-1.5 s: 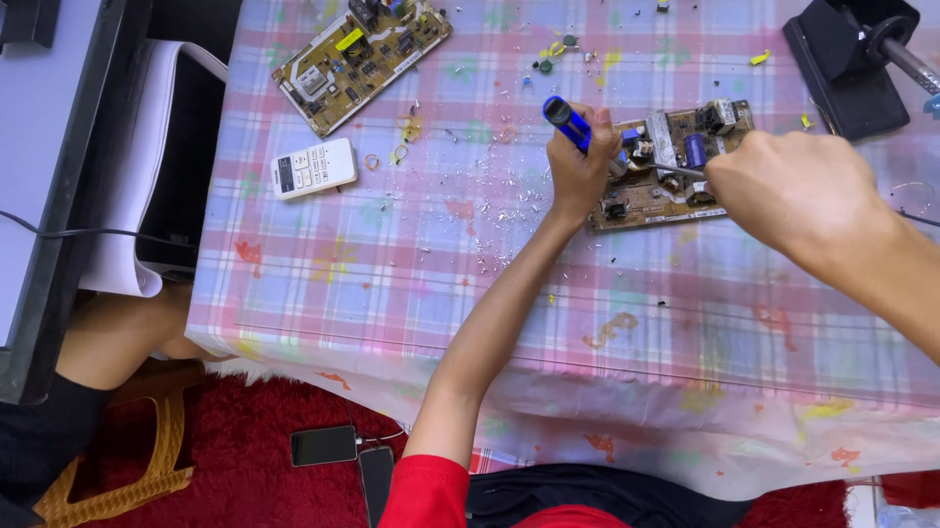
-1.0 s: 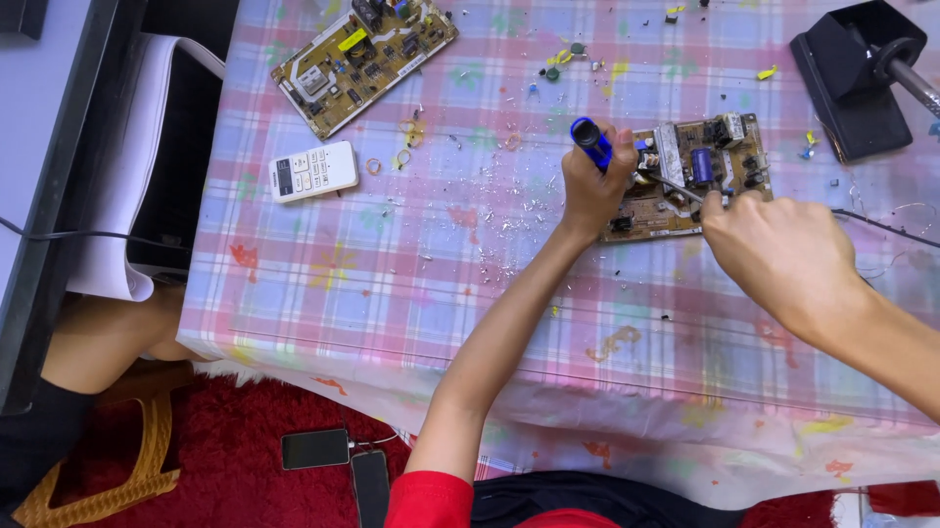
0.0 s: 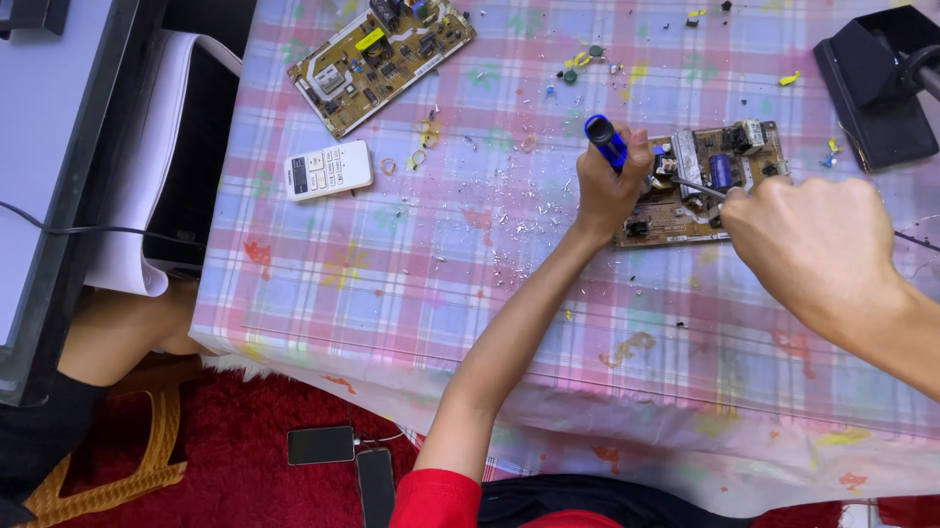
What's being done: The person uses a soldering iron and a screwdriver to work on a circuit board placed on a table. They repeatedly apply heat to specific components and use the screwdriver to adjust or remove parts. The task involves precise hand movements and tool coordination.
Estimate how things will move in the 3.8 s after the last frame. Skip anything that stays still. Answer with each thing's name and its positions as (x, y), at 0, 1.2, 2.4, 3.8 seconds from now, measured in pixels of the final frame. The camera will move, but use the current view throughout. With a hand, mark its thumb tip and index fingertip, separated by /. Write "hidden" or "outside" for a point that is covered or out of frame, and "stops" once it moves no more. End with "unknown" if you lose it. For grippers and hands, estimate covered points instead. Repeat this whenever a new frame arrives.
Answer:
blue desoldering pump: (615, 151) (617, 155) (564, 149) (602, 154)
yellow-handled screwdriver: (723, 197) (741, 169) (784, 227) (818, 235)
circuit board with blue capacitor and heatsink: (699, 183) (699, 183) (700, 204) (704, 182)
left hand: (643, 140)/(638, 153) (645, 144)/(635, 152) (557, 108)/(564, 128) (627, 145)/(627, 159)
right hand: (791, 221)/(772, 250) (759, 178)/(752, 177) (804, 260)/(800, 223) (831, 249)/(827, 237)

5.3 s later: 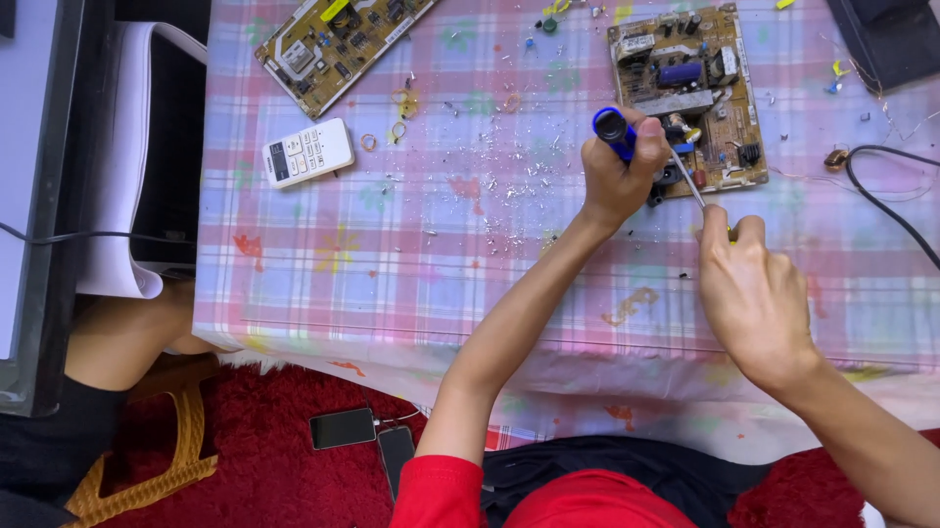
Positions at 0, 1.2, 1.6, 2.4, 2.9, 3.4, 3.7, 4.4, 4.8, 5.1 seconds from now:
blue desoldering pump: (627, 142) (618, 133) (619, 125) (608, 121) (607, 119) (607, 121) (606, 121) (610, 115) (589, 117) (567, 118)
yellow-handled screwdriver: (702, 207) (788, 150) (797, 140) (752, 190) (740, 197) (744, 215) (747, 207) (752, 165) (756, 154) (751, 155)
circuit board with blue capacitor and heatsink: (686, 103) (691, 98) (691, 98) (680, 92) (691, 95) (703, 101) (703, 105) (685, 93) stops
left hand: (653, 125)/(649, 138) (647, 113)/(646, 133) (648, 107)/(644, 127) (635, 101)/(634, 122) (630, 96)/(627, 117) (629, 98)/(626, 121) (629, 98)/(627, 119) (640, 95)/(634, 114) (615, 90)/(609, 107) (594, 91)/(589, 116)
right hand: (712, 240)/(720, 236) (793, 166)/(797, 151) (822, 156)/(802, 137) (769, 198)/(768, 195) (752, 216)/(752, 202) (755, 213)/(742, 214) (758, 219)/(752, 206) (759, 171)/(763, 174) (761, 159)/(771, 155) (753, 163)/(768, 158)

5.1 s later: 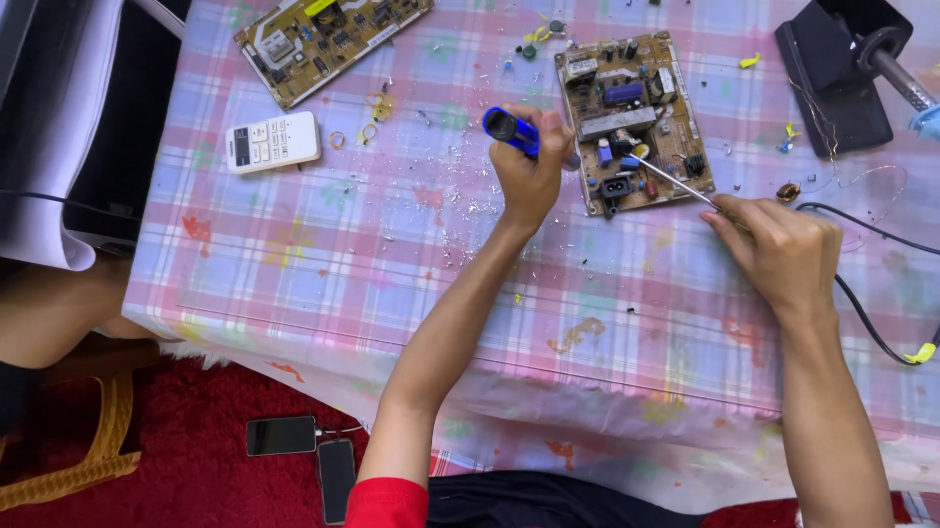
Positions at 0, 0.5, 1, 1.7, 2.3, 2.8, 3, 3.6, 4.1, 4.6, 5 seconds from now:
blue desoldering pump: (527, 139) (560, 157) (559, 155) (581, 166) (575, 166) (586, 179) (590, 180) (588, 173) (598, 170) (588, 155) (589, 155)
yellow-handled screwdriver: (705, 201) (709, 199) (709, 199) (730, 198) (737, 197) (713, 209) (708, 202) (713, 187) (711, 169) (715, 181) (716, 203)
circuit board with blue capacitor and heatsink: (634, 125) (634, 125) (634, 125) (646, 135) (648, 143) (644, 133) stops
left hand: (554, 117)/(549, 141) (600, 149)/(568, 139) (591, 148)/(575, 144) (614, 157)/(601, 160) (602, 154)/(592, 158) (617, 165)/(604, 169) (623, 165)/(605, 169) (617, 156)/(607, 162) (630, 157)/(616, 157) (620, 143)/(610, 147) (619, 142)/(608, 151)
right hand: (706, 208)/(720, 206) (715, 222)/(720, 201) (717, 214)/(715, 195) (742, 215)/(742, 196) (750, 211)/(751, 195) (718, 226)/(715, 202) (721, 223)/(713, 197) (732, 212)/(721, 181) (728, 173)/(707, 164) (738, 202)/(723, 173) (731, 206)/(711, 192)

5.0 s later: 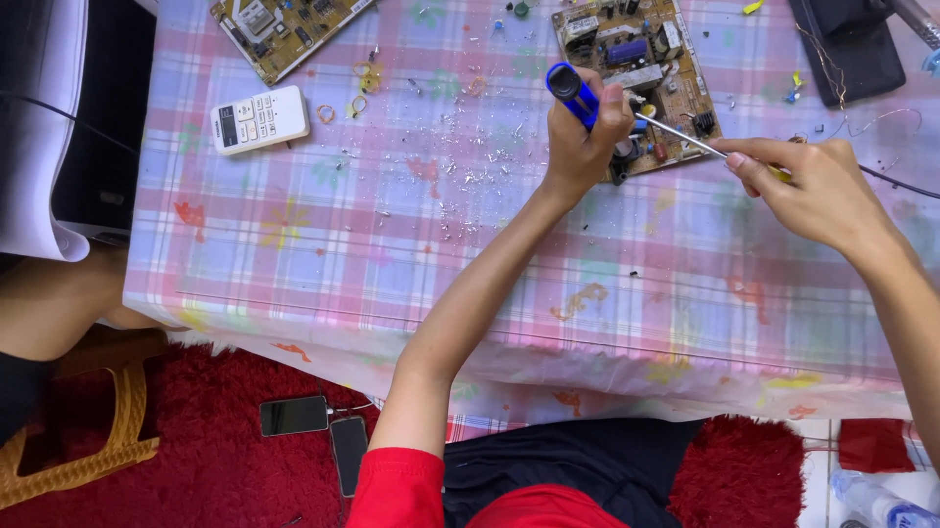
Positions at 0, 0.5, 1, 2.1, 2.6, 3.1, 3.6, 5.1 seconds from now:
yellow-handled screwdriver: (720, 155) (709, 157) (700, 177) (768, 160) (752, 129) (706, 177) (748, 169) (714, 156)
circuit board with blue capacitor and heatsink: (637, 85) (637, 85) (655, 89) (658, 95) (657, 94) (657, 94) (657, 94) (646, 85)
right hand: (736, 158)/(714, 145) (732, 151)/(704, 139) (710, 185)/(704, 171) (786, 181)/(787, 152) (772, 138)/(759, 118) (715, 181)/(705, 170) (761, 187)/(761, 163) (730, 158)/(712, 152)

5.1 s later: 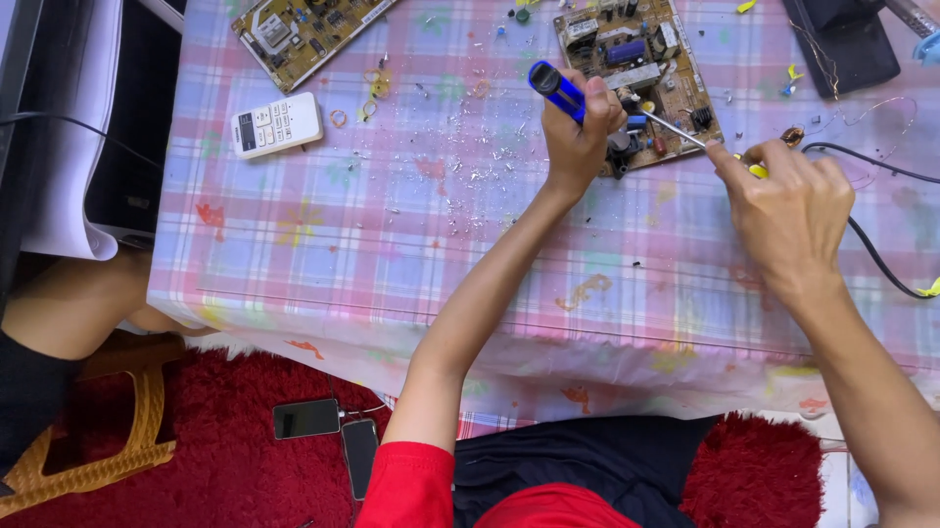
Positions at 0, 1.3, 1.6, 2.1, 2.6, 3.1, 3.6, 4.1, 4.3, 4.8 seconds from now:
yellow-handled screwdriver: (711, 150) (705, 167) (704, 157) (707, 152) (700, 174) (722, 171) (718, 170) (722, 168) (723, 156) (703, 158)
right hand: (727, 151)/(708, 146) (710, 180)/(704, 154) (709, 177)/(698, 154) (714, 168)/(705, 142) (709, 180)/(700, 173) (731, 189)/(728, 172) (729, 193)/(732, 171) (735, 189)/(736, 171) (734, 178)/(735, 156) (707, 171)/(705, 153)

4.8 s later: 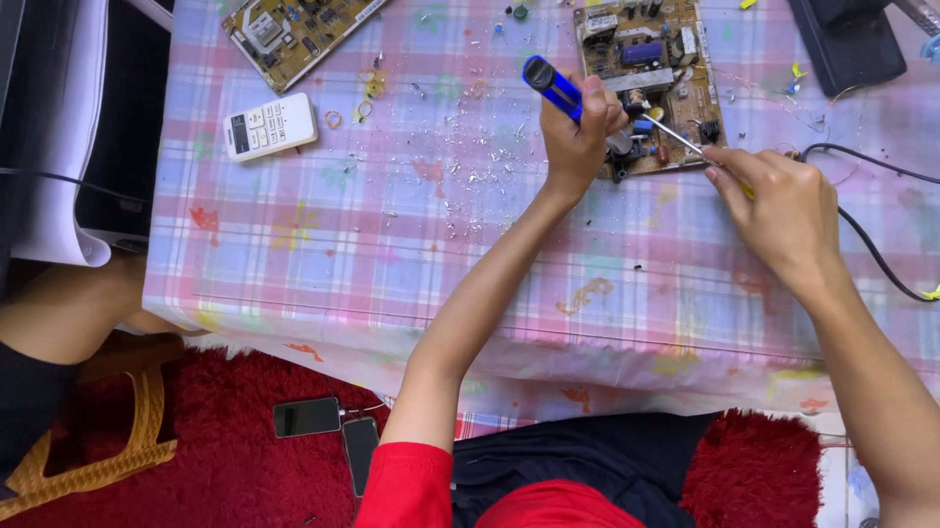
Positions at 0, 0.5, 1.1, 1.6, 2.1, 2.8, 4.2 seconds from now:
blue desoldering pump: (573, 103) (574, 103) (576, 102) (575, 99) (574, 97) (574, 95) (512, 83)
yellow-handled screwdriver: (708, 157) (708, 172) (711, 174) (772, 134) (745, 112) (754, 93) (727, 207)
circuit board with blue capacitor and heatsink: (649, 87) (649, 87) (649, 87) (649, 87) (649, 87) (649, 87) (618, 103)
left hand: (600, 83)/(599, 109) (603, 81)/(598, 109) (605, 82)/(600, 111) (603, 78)/(598, 107) (602, 80)/(597, 95) (601, 77)/(595, 96) (543, 68)/(536, 74)
right hand: (711, 171)/(710, 151) (717, 174)/(708, 172) (718, 181)/(712, 173) (781, 154)/(783, 127) (782, 128)/(755, 113) (781, 99)/(765, 87) (752, 223)/(746, 201)

